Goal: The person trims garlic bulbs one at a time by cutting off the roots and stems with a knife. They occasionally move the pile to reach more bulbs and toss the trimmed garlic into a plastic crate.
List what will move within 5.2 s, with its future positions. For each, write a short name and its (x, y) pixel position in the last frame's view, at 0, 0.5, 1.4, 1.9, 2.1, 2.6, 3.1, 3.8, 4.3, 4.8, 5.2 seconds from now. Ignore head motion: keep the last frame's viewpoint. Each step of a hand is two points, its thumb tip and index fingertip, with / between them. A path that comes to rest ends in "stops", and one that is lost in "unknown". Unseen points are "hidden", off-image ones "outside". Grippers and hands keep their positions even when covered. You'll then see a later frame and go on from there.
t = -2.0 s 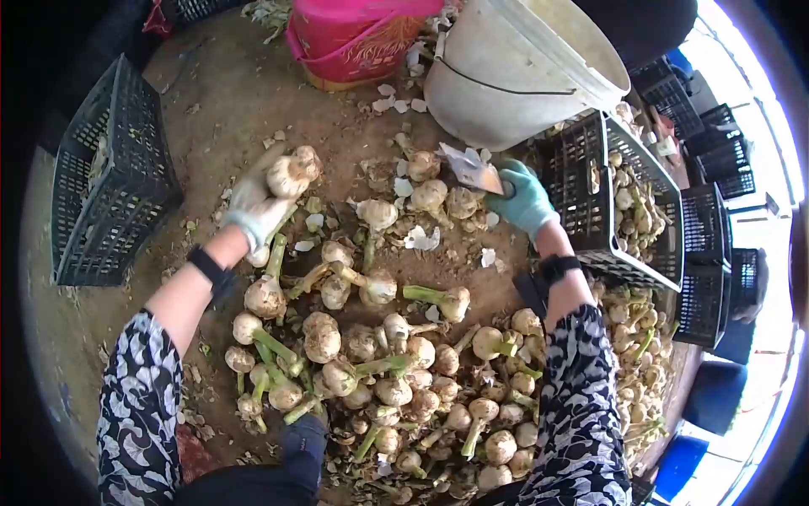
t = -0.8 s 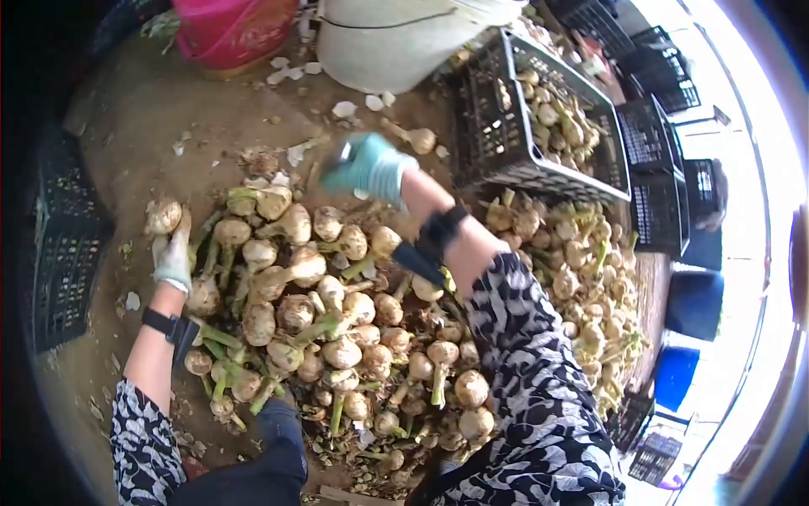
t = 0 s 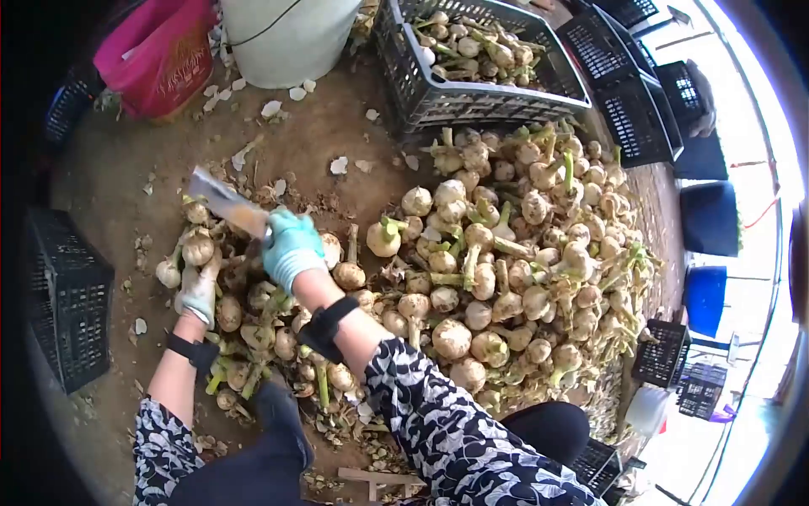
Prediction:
steel cleaver knife: (236, 209) (252, 267) (275, 439) (231, 450) (227, 437) (271, 381) (348, 373) (403, 367) (376, 341) (297, 415) (364, 325)
garlic bulb with green stem: (197, 248) (164, 294) (265, 397) (230, 397) (212, 407) (194, 373) (224, 403) hidden hidden hidden hidden
garlic bulb with stem: hidden hidden hidden hidden hidden hidden hidden (323, 369) (300, 387) (294, 381) (289, 420)
left hand: (207, 256)/(206, 246) (177, 304)/(181, 293) (263, 422)/(264, 373) (245, 423)/(227, 388) (229, 438)/(209, 390) (180, 366)/(191, 360) (215, 407)/(240, 394) (298, 350)/(298, 339) (338, 419)/(307, 353) (309, 398)/(295, 364) (315, 426)/(294, 383)
right hand: (272, 239)/(268, 228) (284, 318)/(290, 303) (328, 450)/(335, 441) (284, 453)/(286, 444) (272, 431)/(272, 423) (262, 425)/(268, 416) (315, 402)/(318, 404) (369, 381)/(355, 366) (328, 394)/(326, 372) (349, 415)/(351, 407) (373, 365)/(379, 358)

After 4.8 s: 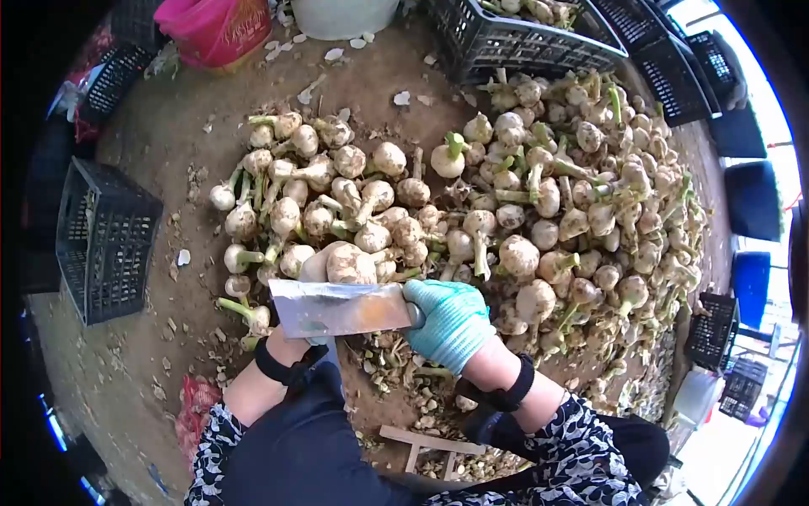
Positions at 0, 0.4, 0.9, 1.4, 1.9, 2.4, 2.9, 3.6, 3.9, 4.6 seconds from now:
steel cleaver knife: (348, 309) (430, 226) (348, 268) (394, 301) (483, 281) (538, 252) (380, 280) (407, 255) (450, 211) (470, 261)
garlic bulb with stem: (350, 266) (339, 298) (283, 238) (402, 108) hidden hidden hidden hidden hidden hidden
garlic bulb with stem: (412, 192) (412, 192) (412, 192) (412, 192) (421, 193) (427, 208) (387, 244) (367, 274) (341, 224) (546, 220)
left hand: (365, 287)/(355, 245) (369, 307)/(352, 250) (271, 215)/(297, 210) (367, 82)/(443, 88) (415, 215)/(433, 215) (431, 216)/(427, 192) (395, 271)/(384, 222) (374, 319)/(393, 249) (362, 256)/(365, 229) (413, 171)/(423, 147)
right hand: (409, 312)/(413, 300) (438, 271)/(444, 265) (326, 307)/(336, 306) (373, 336)/(381, 339) (441, 308)/(441, 310) (482, 278)/(483, 281) (438, 291)/(442, 282) (463, 264)/(467, 261) (415, 263)/(422, 256) (421, 290)/(424, 294)

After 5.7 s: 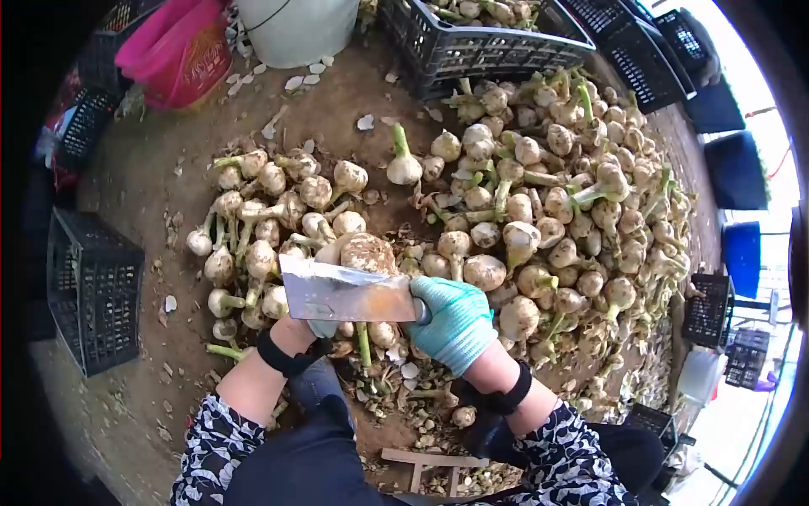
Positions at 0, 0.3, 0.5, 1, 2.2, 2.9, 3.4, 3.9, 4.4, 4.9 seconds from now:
steel cleaver knife: (354, 295) (336, 298) (417, 226) (322, 298) (423, 265) (350, 305) (354, 315) (412, 218) (336, 276) (430, 262)
garlic bulb with stem: (367, 256) (332, 264) (303, 322) (306, 259) hidden hidden hidden hidden hidden hidden
garlic bulb with stem: (315, 192) (315, 192) (315, 192) (315, 192) (316, 190) (353, 258) (343, 276) (316, 248) (295, 257) (453, 183)
left hand: (370, 283)/(358, 234) (349, 305)/(330, 240) (352, 323)/(314, 245) (336, 315)/(301, 238) (317, 208)/(311, 177) (372, 297)/(344, 237) (361, 324)/(338, 254) (345, 281)/(310, 210) (286, 252)/(288, 250) (345, 176)/(308, 148)
right hand: (408, 309)/(414, 297) (394, 310)/(396, 302) (418, 278)/(423, 272) (374, 304)/(378, 293) (384, 309)/(388, 310) (414, 303)/(419, 296) (419, 308)/(418, 297) (389, 293)/(399, 289) (332, 321)/(341, 312) (391, 307)/(399, 309)

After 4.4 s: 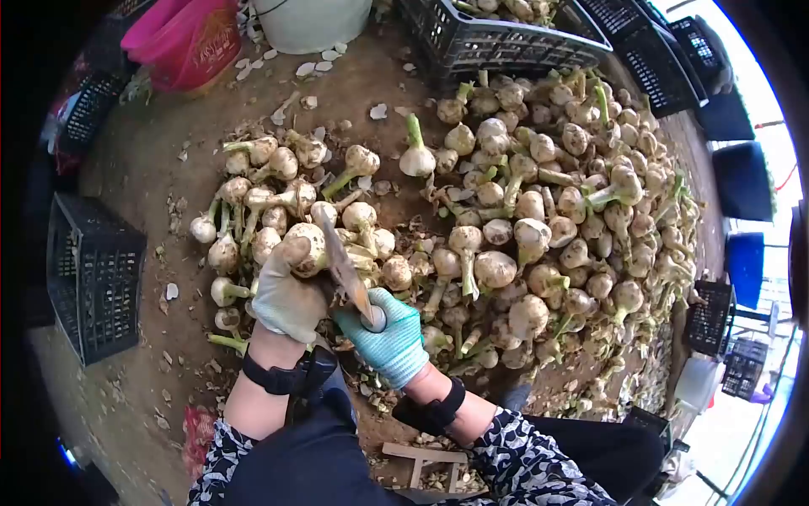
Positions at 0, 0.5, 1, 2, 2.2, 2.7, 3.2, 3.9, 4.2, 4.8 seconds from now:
steel cleaver knife: (346, 268) (442, 257) (444, 236) (346, 304) (381, 268) (379, 264) (472, 262) (338, 294) (360, 283) (378, 232)
garlic bulb with stem: (305, 248) (472, 178) hidden hidden hidden hidden hidden hidden hidden hidden
garlic bulb with stem: (359, 216) (359, 216) (360, 202) (357, 267) (349, 292) (301, 224) (494, 170) stops
garlic bulb with stem: (380, 242) (380, 242) (380, 242) (380, 242) (380, 242) (380, 242) (385, 240) (341, 260) (317, 270) (336, 271)
left hand: (296, 243)/(299, 240) (362, 165)/(322, 135) (343, 228)/(343, 195) (368, 315)/(349, 255) (383, 342)/(350, 267) (291, 203)/(307, 208) (380, 244)/(371, 215) (360, 294)/(343, 247) (365, 320)/(351, 262) (358, 272)/(333, 226)
right hand: (341, 315)/(351, 305) (401, 301)/(409, 304) (424, 294)/(434, 274) (416, 299)/(417, 290) (445, 283)/(448, 276) (347, 310)/(353, 305) (424, 302)/(427, 305) (409, 302)/(411, 293) (430, 280)/(433, 277) (423, 281)/(426, 271)

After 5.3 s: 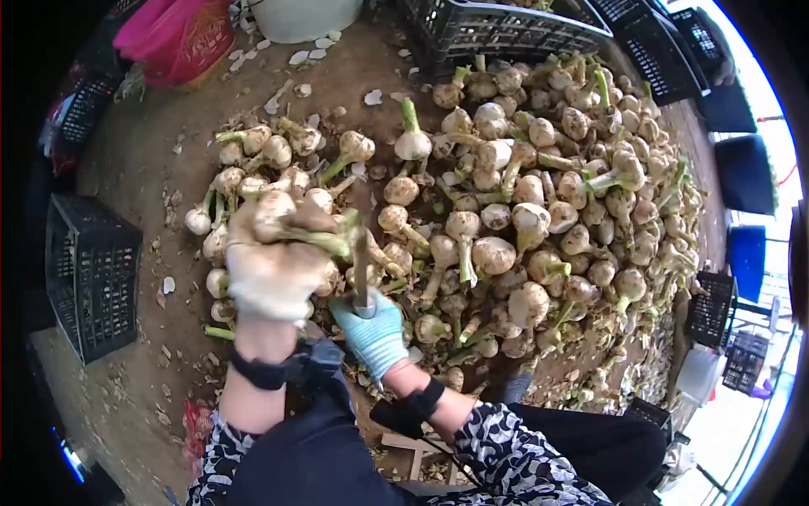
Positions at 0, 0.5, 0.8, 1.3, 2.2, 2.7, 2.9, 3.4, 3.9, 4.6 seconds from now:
steel cleaver knife: (360, 263) (476, 259) (462, 242) (337, 292) (427, 243) (429, 263) (429, 251) (422, 250) (368, 261) (424, 221)
garlic bulb with stem: (271, 215) (494, 159) (494, 159) (494, 159) hidden hidden hidden hidden hidden hidden
garlic bulb with stem: hidden hidden (375, 241) (344, 256) (300, 217) (546, 230) (559, 244) stops
garlic bulb with stem: (319, 201) (319, 201) (319, 201) (319, 201) (319, 201) (319, 201) (320, 196) (323, 186) (341, 227) (294, 215)
left hand: (262, 191)/(285, 185) (394, 243)/(339, 218) (360, 258)/(350, 222) (350, 311)/(329, 242) (271, 219)/(307, 206) (402, 218)/(361, 151) (310, 179)/(299, 151) (321, 205)/(333, 206) (362, 267)/(343, 216) (300, 215)/(305, 208)
right hand: (340, 298)/(349, 301) (425, 292)/(427, 295) (414, 286)/(420, 288) (407, 304)/(408, 295) (379, 299)/(386, 293) (386, 309)/(389, 311) (391, 304)/(398, 306) (387, 298)/(394, 297) (399, 286)/(407, 276) (405, 274)/(414, 277)

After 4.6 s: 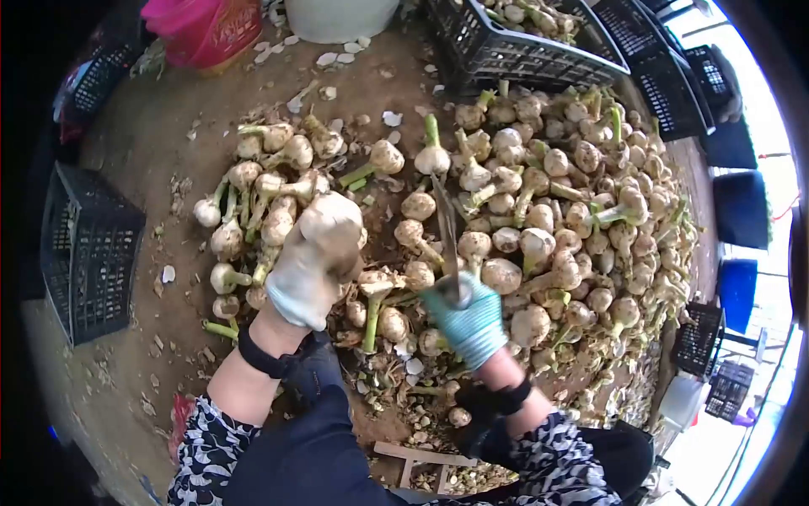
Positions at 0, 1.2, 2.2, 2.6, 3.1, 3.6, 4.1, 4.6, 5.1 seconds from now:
steel cleaver knife: (447, 240) (448, 264) (352, 288) (363, 294) (339, 285) (376, 261) (428, 274) (356, 261) (336, 302)
garlic bulb with stem: (331, 223) (473, 127) (439, 185) stops
garlic bulb with stem: hidden hidden (371, 255) (369, 264) (359, 248) (328, 219) (588, 249) (548, 198) hidden
garlic bulb with stem: (311, 185) (311, 185) (311, 185) (311, 185) (311, 185) (311, 185) (311, 185) (356, 227) (341, 256)
left hand: (343, 224)/(342, 217) (396, 203)/(393, 148) (387, 278)/(377, 242) (383, 305)/(371, 256) (381, 280)/(363, 235) (319, 198)/(331, 208) (384, 219)/(371, 162) (355, 277)/(359, 217) (354, 323)/(333, 261)
right hand: (425, 289)/(433, 293) (404, 306)/(408, 311) (411, 310)/(415, 301) (423, 304)/(425, 298) (401, 302)/(402, 287) (352, 306)/(359, 306) (388, 315)/(392, 321) (396, 299)/(404, 283) (405, 300)/(408, 293)

